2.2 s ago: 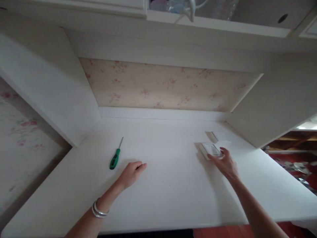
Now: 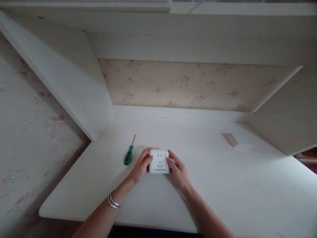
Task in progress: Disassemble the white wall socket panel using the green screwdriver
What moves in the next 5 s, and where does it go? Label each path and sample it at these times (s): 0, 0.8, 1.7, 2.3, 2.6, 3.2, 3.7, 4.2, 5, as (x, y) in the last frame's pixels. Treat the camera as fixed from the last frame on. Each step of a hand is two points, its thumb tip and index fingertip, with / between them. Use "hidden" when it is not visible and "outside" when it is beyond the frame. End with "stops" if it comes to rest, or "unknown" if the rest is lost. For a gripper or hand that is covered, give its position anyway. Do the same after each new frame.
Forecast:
right hand: (168, 158)/(167, 152) (169, 157)/(168, 151) (171, 157)/(166, 156) (163, 167)/(165, 152) (159, 177)/(165, 151) (159, 177)/(164, 152) (160, 175)/(164, 153) (160, 173)/(166, 152) (160, 176)/(166, 152)

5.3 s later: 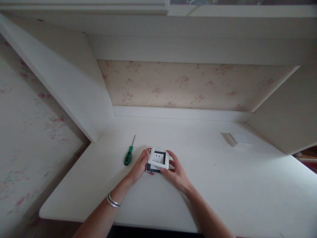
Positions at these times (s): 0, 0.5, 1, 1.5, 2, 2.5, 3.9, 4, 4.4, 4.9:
white wall socket with dark inner frame: (156, 163) (159, 164) (156, 164) (156, 161) (157, 163) (167, 155) (171, 153) stops
white square socket cover frame: (158, 157) (162, 141) (144, 131) (124, 123) stops
green-handled screwdriver: (130, 151) (130, 151) (130, 151) (130, 151) (129, 142) (185, 136) (183, 139) stops
left hand: (149, 152)/(154, 150) (153, 154)/(154, 152) (151, 153)/(153, 152) (147, 151)/(152, 149) (157, 173)/(157, 153) (166, 167)/(162, 147) (168, 163)/(165, 146) stops
right hand: (162, 169)/(167, 152) (167, 141)/(166, 146) (147, 129)/(149, 132) (132, 145)/(125, 144) (127, 146)/(124, 142) (193, 119)/(188, 125) (183, 123)/(181, 129) (179, 125)/(179, 126) (181, 130)/(179, 124) (181, 130)/(179, 126)

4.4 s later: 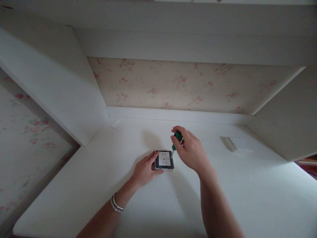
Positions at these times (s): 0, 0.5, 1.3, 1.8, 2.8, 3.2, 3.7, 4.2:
right hand: (173, 137)/(173, 130) (174, 138)/(172, 132) (174, 138)/(172, 131) (184, 135)/(181, 133) (176, 136)/(178, 132) (181, 136)/(182, 134) (180, 136)/(179, 134) (179, 137)/(176, 126)

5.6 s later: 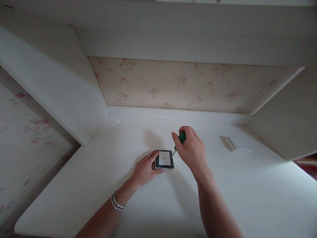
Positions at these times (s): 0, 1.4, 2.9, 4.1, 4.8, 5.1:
green-handled screwdriver: (179, 143) (161, 143) (164, 143) (163, 146) (152, 149) (151, 151)
right hand: (177, 135)/(179, 131) (159, 146)/(159, 134) (165, 141)/(164, 128) (161, 145)/(159, 137) (149, 145)/(155, 140) (150, 152)/(149, 145)

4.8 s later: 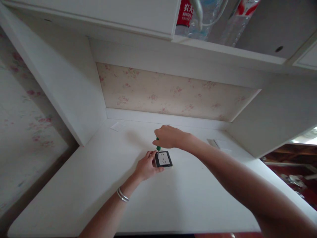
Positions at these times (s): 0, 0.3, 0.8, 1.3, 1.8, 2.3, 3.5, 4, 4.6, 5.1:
right hand: (157, 141)/(160, 138) (158, 147)/(156, 142) (160, 146)/(159, 144) (158, 143)/(156, 140) (154, 138)/(156, 136) (154, 141)/(156, 137) (158, 146)/(153, 141) (157, 141)/(156, 138) (157, 144)/(156, 140) (162, 146)/(158, 141)

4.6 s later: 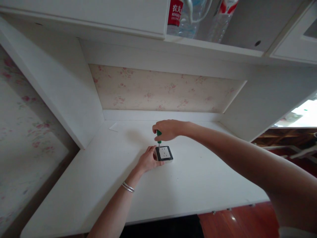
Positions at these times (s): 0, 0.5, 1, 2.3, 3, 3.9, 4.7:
green-handled screwdriver: (159, 138) (161, 139) (161, 140) (162, 139) (161, 137) (176, 129) (178, 161)
right hand: (158, 138)/(156, 135) (162, 139)/(158, 136) (159, 137)/(158, 134) (162, 139)/(157, 136) (160, 139)/(156, 134) (181, 129)/(179, 126) (178, 153)/(175, 151)

